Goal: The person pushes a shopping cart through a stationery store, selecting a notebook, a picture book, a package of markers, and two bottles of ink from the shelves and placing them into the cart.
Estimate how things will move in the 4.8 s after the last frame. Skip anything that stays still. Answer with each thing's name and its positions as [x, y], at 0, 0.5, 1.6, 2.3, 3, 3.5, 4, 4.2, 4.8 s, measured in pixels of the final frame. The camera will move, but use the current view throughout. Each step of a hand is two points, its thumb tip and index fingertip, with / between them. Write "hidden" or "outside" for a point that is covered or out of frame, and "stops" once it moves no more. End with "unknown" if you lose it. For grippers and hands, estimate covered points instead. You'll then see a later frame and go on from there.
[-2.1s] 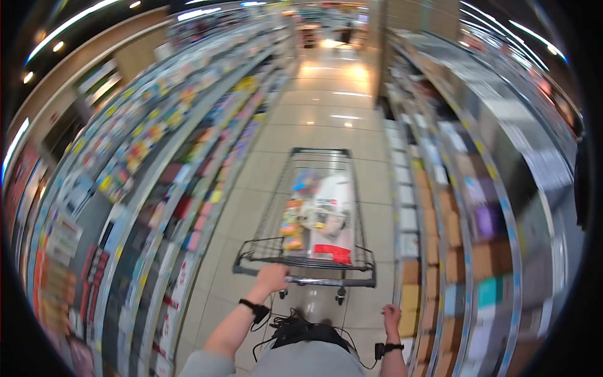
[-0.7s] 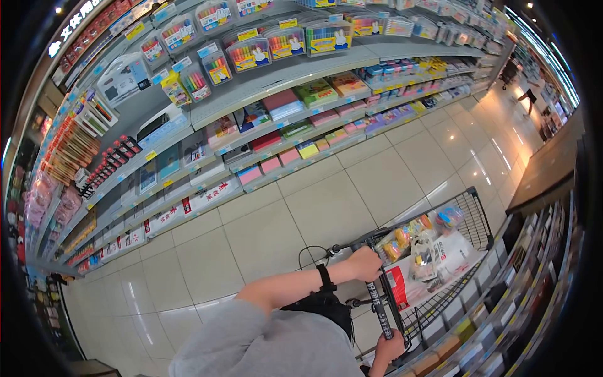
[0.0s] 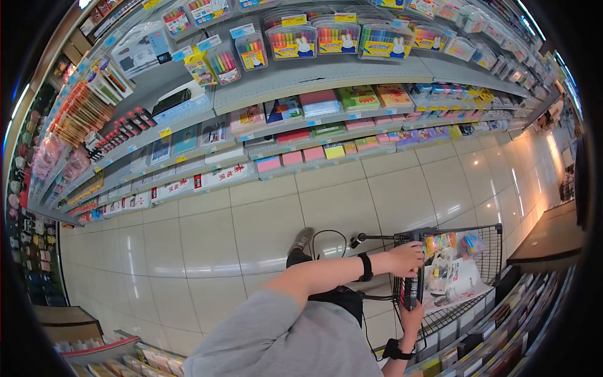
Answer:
black wire shopping cart: [447, 273] [434, 254] [394, 244] [390, 225] [431, 197] [462, 185] [472, 185] [475, 175] [481, 175]
left hand: [415, 277]/[417, 267] [390, 256]/[404, 247] [328, 238]/[342, 225] [316, 220]/[333, 206] [367, 193]/[385, 177] [400, 172]/[416, 158] [429, 123]/[428, 119] [394, 107]/[382, 109] [384, 106]/[368, 105]
right hand: [402, 307]/[409, 302] [396, 294]/[403, 291] [349, 317]/[359, 315] [335, 305]/[342, 303] [386, 278]/[391, 274] [411, 254]/[418, 251] [446, 232]/[451, 224] [451, 208]/[457, 199] [470, 200]/[473, 194]

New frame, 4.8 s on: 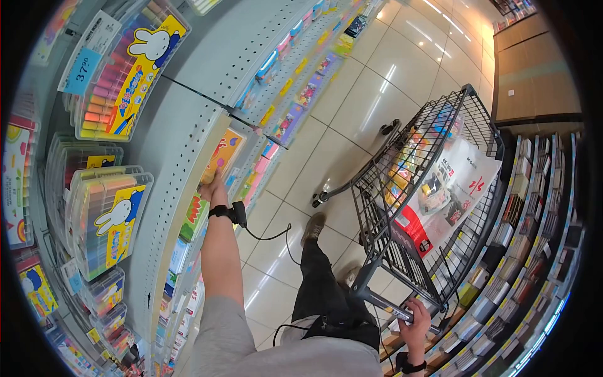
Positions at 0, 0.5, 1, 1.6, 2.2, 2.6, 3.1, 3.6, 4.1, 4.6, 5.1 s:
black wire shopping cart: [429, 193] [430, 192] [434, 191] [432, 195] [449, 214] [513, 283] [490, 262] [500, 265] [496, 260] [516, 222] [524, 156]
orange crab picture books: [222, 156] [223, 152] [221, 146] [223, 152] [294, 226] [465, 316] [467, 269] [481, 77] stops
left hand: [220, 169]/[205, 187] [231, 156]/[206, 178] [223, 153]/[205, 175] [206, 160]/[212, 162] [256, 249]/[260, 238] [355, 334]/[356, 282] [408, 292]/[405, 279] [404, 285]/[404, 281] [408, 276]/[405, 272] [454, 247]/[449, 242] [492, 188]/[485, 188]
right hand: [402, 319]/[408, 304] [407, 313]/[414, 298] [408, 313]/[414, 299] [408, 313]/[414, 300] [408, 318]/[422, 301] [426, 353]/[452, 315] [466, 279]/[472, 268] [455, 292]/[455, 280] [436, 309]/[437, 314] [468, 278]/[468, 285] [494, 241]/[497, 242]

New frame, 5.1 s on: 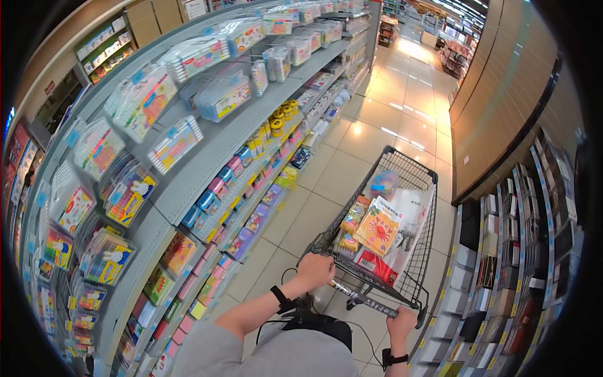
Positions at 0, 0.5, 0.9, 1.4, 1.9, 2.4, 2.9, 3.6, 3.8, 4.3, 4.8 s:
black wire shopping cart: [382, 228] [400, 190] [410, 171] [410, 157] [402, 148] [401, 148] [403, 151] [403, 153] [405, 153] [411, 154] [411, 154]
pair of yellow bottles: [254, 146] [254, 146] [254, 146] [254, 146] [254, 146] [261, 142] [258, 145] [259, 148] [263, 150] [310, 122] [408, 107]
left hand: [334, 267]/[328, 268] [369, 212]/[364, 213] [386, 176]/[381, 180] [370, 150]/[365, 146] [269, 148]/[258, 135] [262, 137]/[254, 136] [261, 138]/[249, 135] [261, 142]/[251, 136] [264, 144]/[256, 137] [305, 111]/[299, 100] [416, 92]/[412, 86]
right hand: [394, 315]/[397, 315] [422, 263]/[425, 261] [428, 223]/[431, 221] [404, 178]/[411, 171] [404, 163]/[409, 156] [403, 157]/[406, 152] [404, 155]/[406, 150] [405, 155]/[406, 150] [405, 156]/[406, 150] [393, 138]/[401, 124] [406, 110]/[421, 100]

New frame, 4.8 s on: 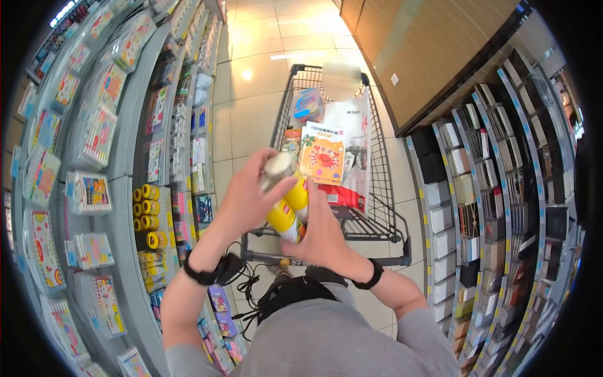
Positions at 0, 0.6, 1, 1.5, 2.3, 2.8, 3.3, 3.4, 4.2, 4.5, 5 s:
black wire shopping cart: [327, 160] [322, 167] [318, 170] [321, 166] [321, 163] [321, 163] [321, 163] [318, 160] [316, 131] [317, 102] [312, 71]
pair of yellow bottles: [287, 196] [318, 153] [292, 147] stops
left hand: [289, 181]/[273, 153] [293, 238]/[283, 225] [290, 238]/[281, 225] [283, 260]/[276, 250] [298, 341]/[297, 316] [302, 329]/[303, 313] [292, 282]/[288, 265] [279, 259]/[272, 246] [299, 205]/[285, 202] [279, 160]/[277, 157] [277, 102]/[275, 100]
right hand: [288, 243]/[310, 179] [309, 158]/[334, 148] [315, 167]/[319, 159] [340, 259]/[328, 233] [218, 263]/[213, 247] [205, 289]/[200, 284] [304, 258]/[308, 246] [329, 265]/[336, 251] [355, 211]/[360, 205] [324, 183]/[322, 163] [268, 129]/[256, 132]

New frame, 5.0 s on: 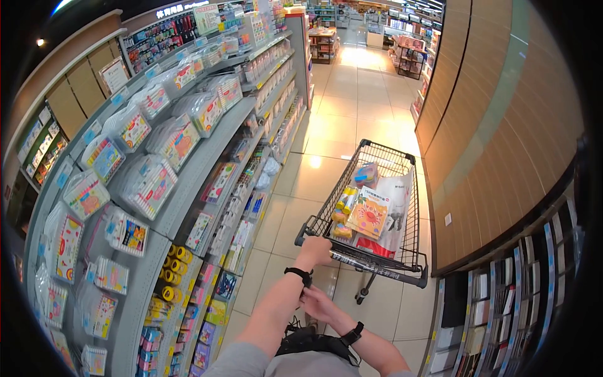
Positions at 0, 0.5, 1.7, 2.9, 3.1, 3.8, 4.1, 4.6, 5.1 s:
black wire shopping cart: [372, 212] [375, 188] [373, 141] [364, 98] [364, 94] [359, 83] [357, 78] [354, 78] [351, 81]
left hand: [326, 256]/[325, 252] [337, 219]/[336, 215] [400, 177]/[395, 181] [343, 94]/[342, 88] [343, 92]/[342, 87] [343, 82]/[344, 77] [342, 79]/[343, 74] [270, 66]/[263, 62] [261, 69]/[254, 66]
right hand: [306, 289]/[296, 285] [317, 254]/[308, 254] [393, 164]/[396, 164] [377, 108]/[379, 108] [376, 101]/[377, 101] [374, 90]/[376, 89] [364, 85]/[366, 84] [360, 81]/[359, 80] [360, 82]/[360, 81]

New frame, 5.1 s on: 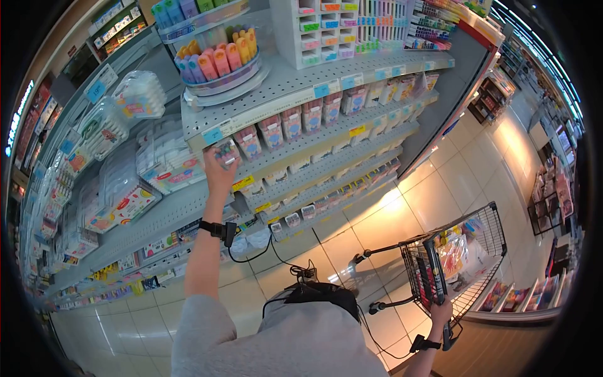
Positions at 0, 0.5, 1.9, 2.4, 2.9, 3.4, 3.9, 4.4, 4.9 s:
black wire shopping cart: [452, 259] [454, 262] [482, 269] [462, 265] [455, 267] [472, 263] [493, 271] [483, 263] [486, 253]
clear pack of pastel markers: [224, 154] [300, 204] hidden [443, 283] hidden hidden hidden hidden hidden
clear pack of pastel markers: hidden hidden hidden [256, 135] [233, 143] [358, 205] [488, 261] [449, 279] [437, 282]
left hand: [239, 161]/[219, 151] [307, 209]/[283, 183] [453, 285]/[448, 280] [341, 183]/[328, 168] [254, 145]/[238, 130] [332, 213]/[322, 186] [456, 275]/[462, 249] [435, 274]/[435, 267] [438, 272]/[437, 266]
right hand: [437, 305]/[443, 301] [436, 303]/[441, 297] [428, 313]/[432, 311] [428, 313]/[432, 313] [430, 312]/[434, 311] [425, 305]/[447, 287] [467, 277]/[487, 263] [439, 286]/[444, 283] [434, 288]/[437, 285]

